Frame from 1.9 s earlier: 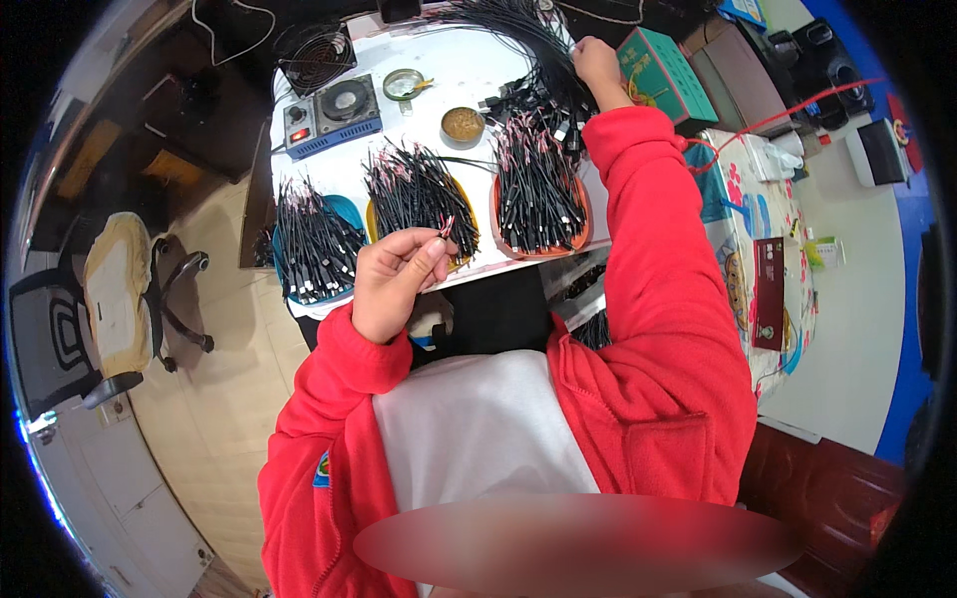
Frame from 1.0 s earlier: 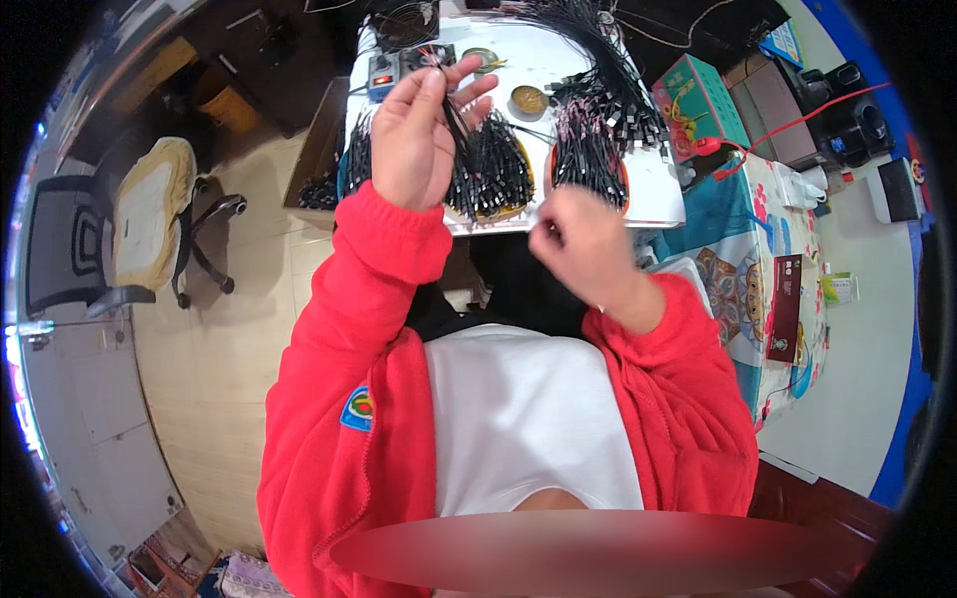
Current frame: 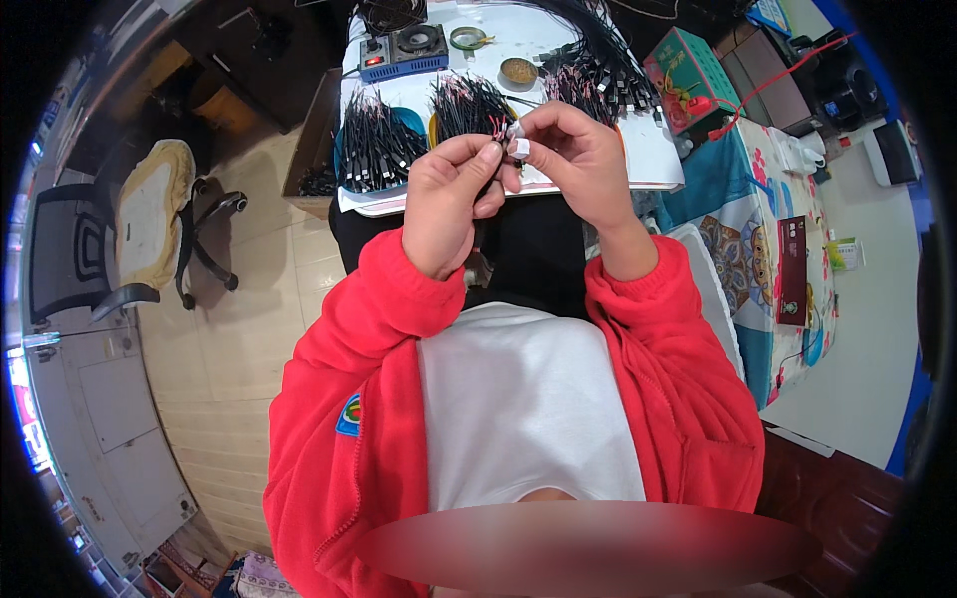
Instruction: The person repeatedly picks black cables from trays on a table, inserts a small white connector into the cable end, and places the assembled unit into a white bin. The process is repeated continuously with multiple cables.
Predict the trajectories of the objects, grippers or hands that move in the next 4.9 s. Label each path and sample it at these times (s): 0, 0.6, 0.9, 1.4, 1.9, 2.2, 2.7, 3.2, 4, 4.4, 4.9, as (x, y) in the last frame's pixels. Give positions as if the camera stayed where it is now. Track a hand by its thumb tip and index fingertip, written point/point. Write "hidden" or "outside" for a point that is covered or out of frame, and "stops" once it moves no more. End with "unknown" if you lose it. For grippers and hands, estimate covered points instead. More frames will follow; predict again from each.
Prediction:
bunch of black cables: (501, 152) (503, 153) (509, 163) (519, 173) (515, 174) (513, 179) (511, 207) (523, 192) (525, 208) (512, 229) (505, 227)
left hand: (489, 148)/(509, 151) (500, 156)/(514, 153) (499, 166)/(516, 173) (512, 179)/(532, 183) (510, 179)/(522, 183) (510, 185)/(519, 193) (503, 206)/(514, 222) (504, 216)/(520, 190) (503, 222)/(520, 198) (506, 230)/(519, 234) (495, 223)/(510, 219)
right hand: (521, 146)/(517, 131) (529, 147)/(527, 135) (536, 150)/(520, 146) (535, 164)/(520, 164) (533, 148)/(521, 143) (524, 169)/(529, 181) (551, 215)/(543, 183) (544, 190)/(535, 193) (540, 206)/(534, 215) (543, 230)/(536, 212) (548, 223)/(545, 202)

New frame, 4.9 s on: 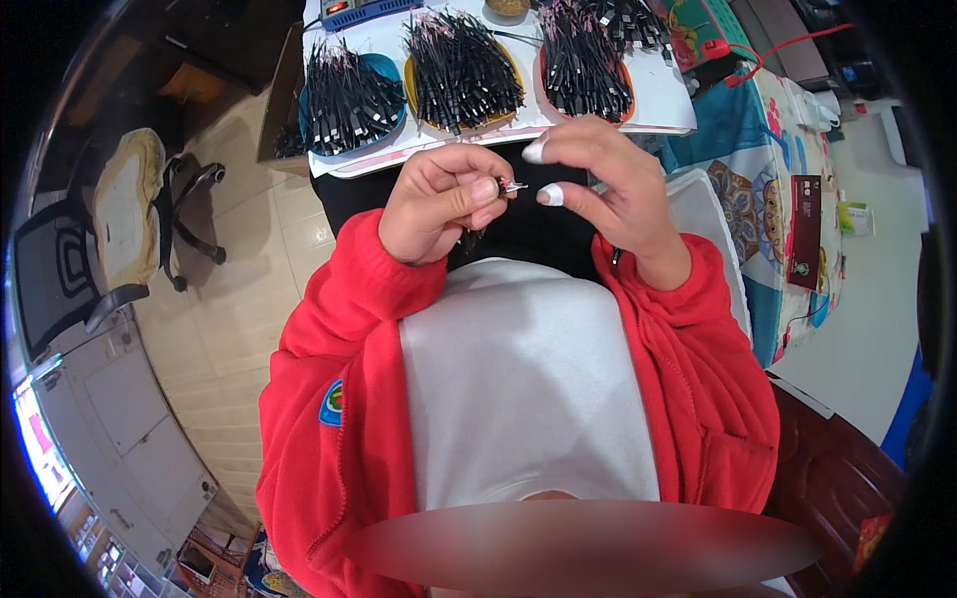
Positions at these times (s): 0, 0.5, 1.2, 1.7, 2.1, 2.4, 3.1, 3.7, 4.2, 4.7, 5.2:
bunch of black cables: (501, 190) (513, 200) (522, 202) (520, 200) (524, 162) (542, 116) (500, 7) (494, 3) outside outside outside
left hand: (488, 186)/(507, 179) (504, 202)/(521, 197) (506, 199)/(516, 191) (503, 194)/(529, 194) (513, 166)/(527, 158) (537, 117)/(547, 114) (491, 9)/(494, 9) (491, 1)/outside outside outside outside
right hand: (552, 183)/(549, 159) (539, 203)/(535, 189) (541, 204)/(530, 203) (536, 195)/(548, 182) (549, 170)/(549, 144) (565, 126)/(563, 102) (552, 127)/(544, 115) (551, 129)/(544, 117) (538, 142)/(530, 130) (530, 138)/(521, 127) (535, 140)/(529, 130)

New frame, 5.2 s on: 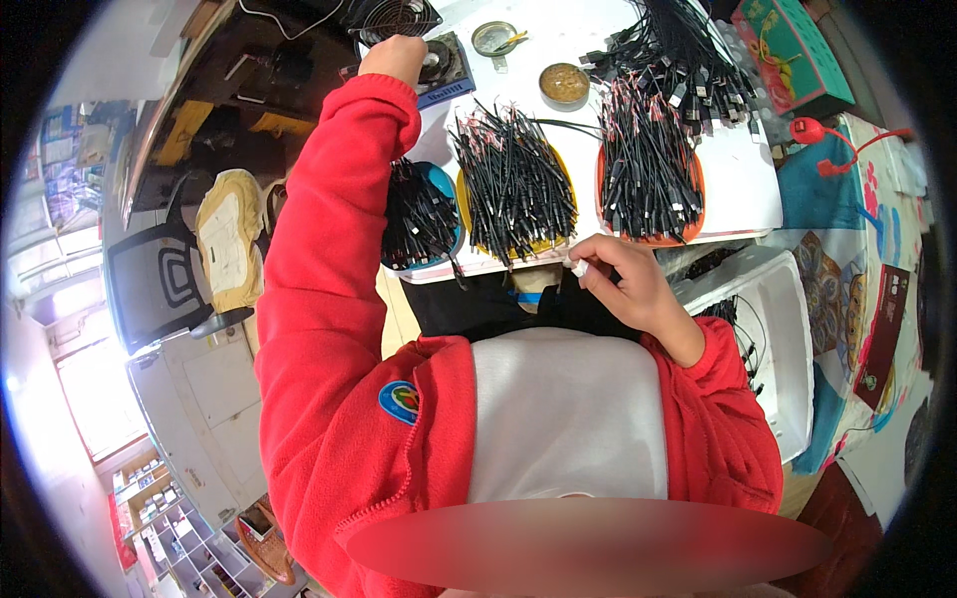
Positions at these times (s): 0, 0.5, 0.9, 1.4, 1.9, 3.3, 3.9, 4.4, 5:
bunch of black cables: (425, 57) (418, 194) (728, 413) (746, 335) (710, 331) hidden hidden hidden hidden
bunch of black cables: hidden hidden hidden hidden (383, 192) (361, 217) (411, 253) (415, 258) (450, 265)
left hand: (409, 57)/(410, 58) (398, 177)/(412, 157) (589, 352)/(607, 276) (495, 298)/(509, 282) (392, 187)/(379, 194) (358, 218)/(366, 205) (398, 230)/(417, 225) (401, 234)/(419, 231) (426, 219)/(444, 214)
right hand: (584, 270)/(578, 260) (561, 305)/(554, 268) (740, 422)/(721, 390) (739, 360)/(740, 362) (708, 334)/(716, 348) (554, 134)/(567, 130) (545, 133)/(565, 132) (543, 139)/(562, 136) (545, 126)/(566, 122)

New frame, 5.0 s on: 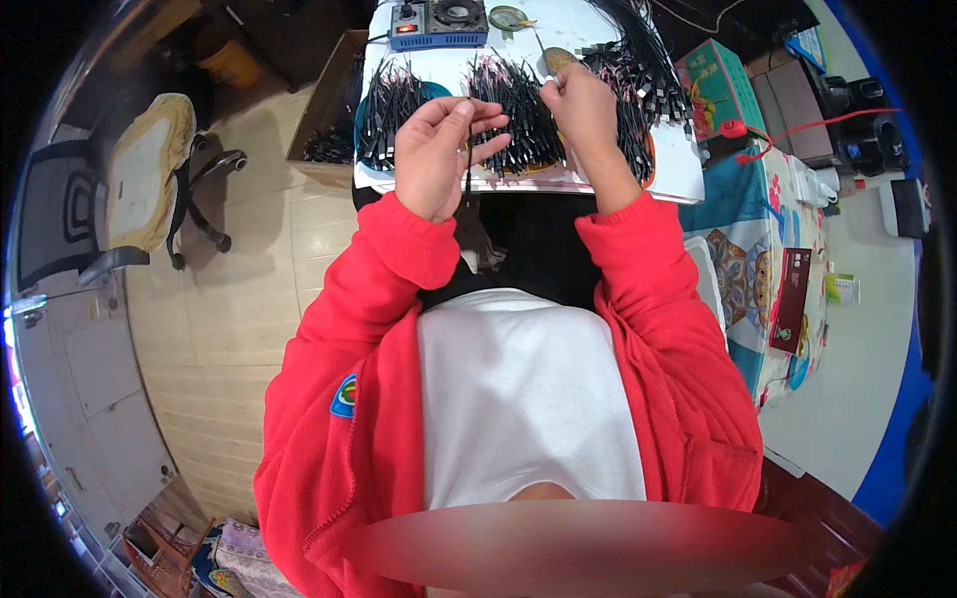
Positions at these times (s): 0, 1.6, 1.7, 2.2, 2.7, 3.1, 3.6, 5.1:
bunch of black cables: (468, 152) (544, 163) (543, 163) (541, 163) (541, 183) (548, 182) (567, 185) (559, 166)
left hand: (464, 102)/(479, 104) (535, 155)/(549, 170) (534, 154)/(549, 167) (534, 158)/(547, 167) (533, 168)/(547, 190) (539, 176)/(554, 180) (562, 191)/(570, 185) (560, 147)/(569, 140)
right hand: (549, 82)/(563, 84) (567, 158)/(568, 147) (565, 160)/(568, 151) (560, 161)/(559, 141) (563, 169)/(557, 150) (574, 169)/(564, 159) (582, 172)/(561, 156) (562, 191)/(558, 183)

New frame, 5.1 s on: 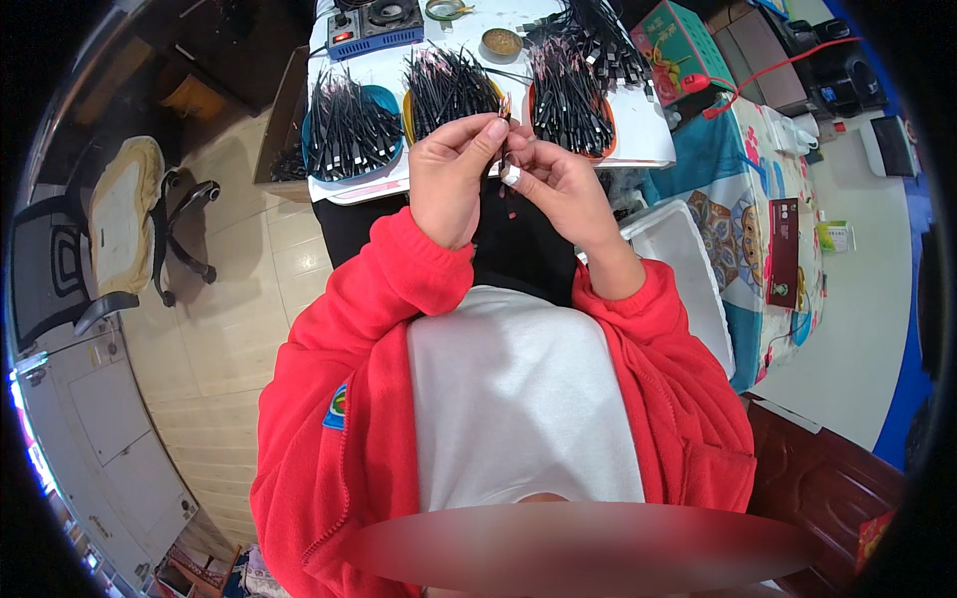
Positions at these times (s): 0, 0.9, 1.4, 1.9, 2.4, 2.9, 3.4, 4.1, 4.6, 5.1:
bunch of black cables: (502, 147) (519, 156) (505, 136) (486, 131) (497, 139) (452, 168) (447, 166) (506, 202) (517, 216) (509, 212)
long black USB cable: hidden hidden hidden (609, 27) (607, 87) (480, 113) (479, 170) hidden hidden hidden
left hand: (497, 126)/(508, 117) (512, 149)/(528, 154) (500, 140)/(513, 148) (483, 134)/(496, 142) (494, 94)/(511, 98) (447, 155)/(468, 163) (454, 162)/(475, 148) (499, 209)/(520, 204) (508, 221)/(526, 221) (503, 214)/(518, 218)
right hand: (511, 172)/(508, 164) (543, 136)/(527, 128) (585, 46)/(586, 44) (612, 32)/(617, 32) (603, 119)/(607, 120) (512, 190)/(501, 174) (524, 155)/(519, 140) (534, 186)/(518, 168) (530, 195)/(514, 179) (520, 195)/(504, 170)

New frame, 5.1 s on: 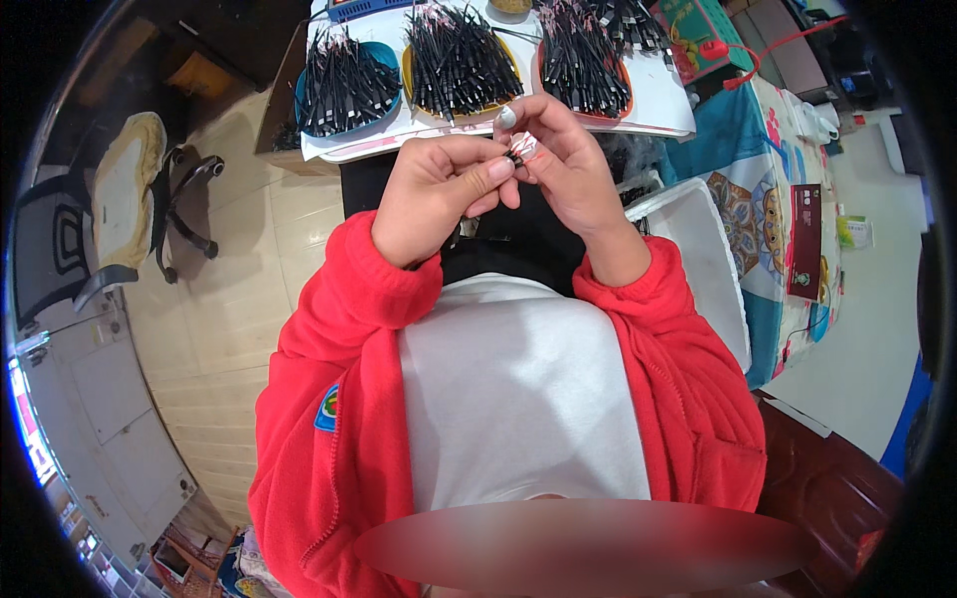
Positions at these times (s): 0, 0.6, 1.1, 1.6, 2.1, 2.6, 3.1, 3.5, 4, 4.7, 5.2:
bunch of black cables: (511, 160) (515, 163) (520, 170) (511, 174) (504, 186) (530, 200) (517, 156) (525, 141) (512, 164) (501, 121) (491, 95)
left hand: (505, 161)/(522, 168) (507, 165)/(525, 174) (513, 175)/(526, 182) (507, 179)/(516, 190) (500, 189)/(509, 202) (519, 204)/(525, 212) (502, 163)/(508, 159) (509, 159)/(515, 153) (497, 175)/(503, 170) (489, 120)/(504, 122) (476, 95)/(492, 93)
right hand: (524, 140)/(507, 115) (535, 157)/(529, 145) (538, 150)/(511, 123) (529, 146)/(527, 151) (587, 135)/(581, 129) (558, 197)/(561, 184) (553, 171)/(551, 154) (554, 149)/(555, 130) (545, 167)/(538, 151) (534, 124)/(528, 104) (533, 101)/(531, 71)

